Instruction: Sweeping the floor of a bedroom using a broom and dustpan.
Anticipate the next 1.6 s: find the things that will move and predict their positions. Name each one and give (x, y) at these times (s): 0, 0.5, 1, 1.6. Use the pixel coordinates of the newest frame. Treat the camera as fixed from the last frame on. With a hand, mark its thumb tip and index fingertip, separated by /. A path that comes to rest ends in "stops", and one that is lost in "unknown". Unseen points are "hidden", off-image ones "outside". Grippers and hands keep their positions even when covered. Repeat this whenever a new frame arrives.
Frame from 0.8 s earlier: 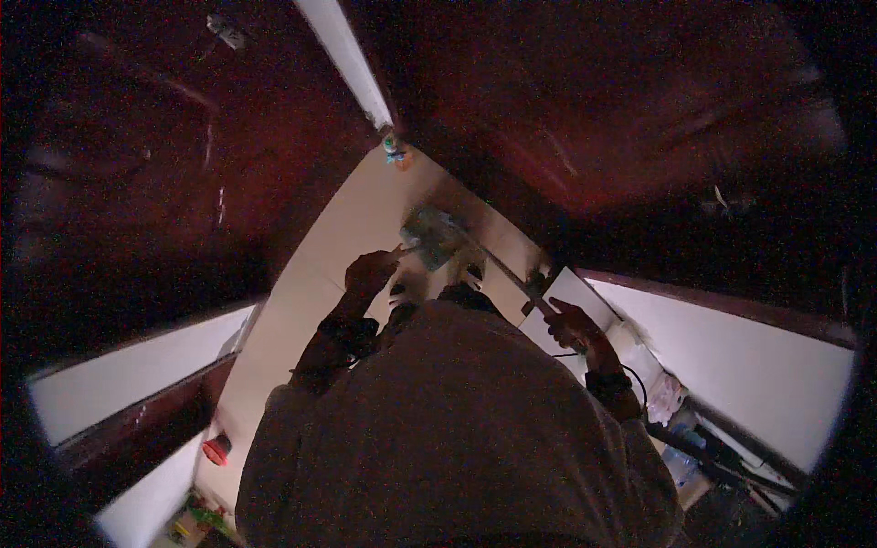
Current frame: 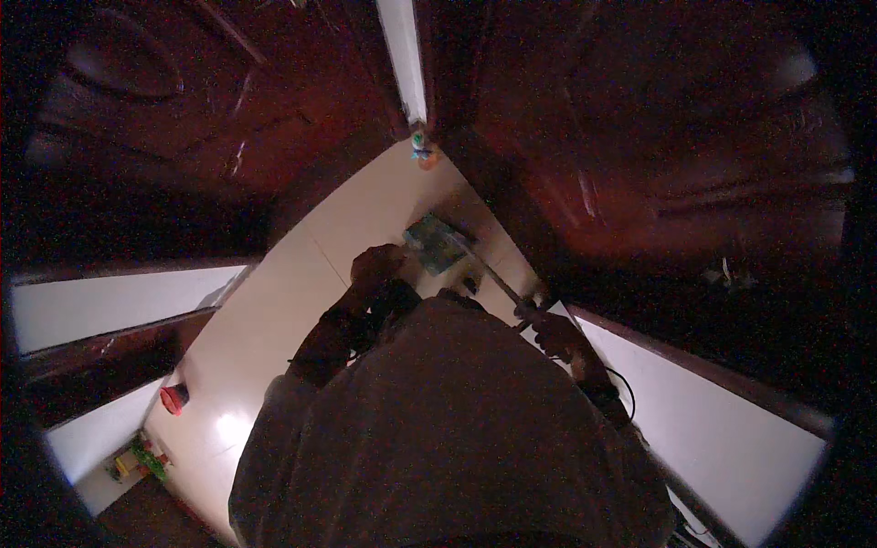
green long-handled dustpan: (434, 242) (417, 218) (436, 213) (435, 253)
long-handled broom: (496, 278) (520, 238) (500, 245) (501, 282)
left hand: (403, 261)/(398, 254) (397, 248)/(384, 246) (410, 237)/(403, 230) (415, 274)/(408, 267)
right hand: (533, 328)/(531, 330) (513, 297)/(511, 304) (529, 302)/(529, 308) (531, 346)/(531, 346)

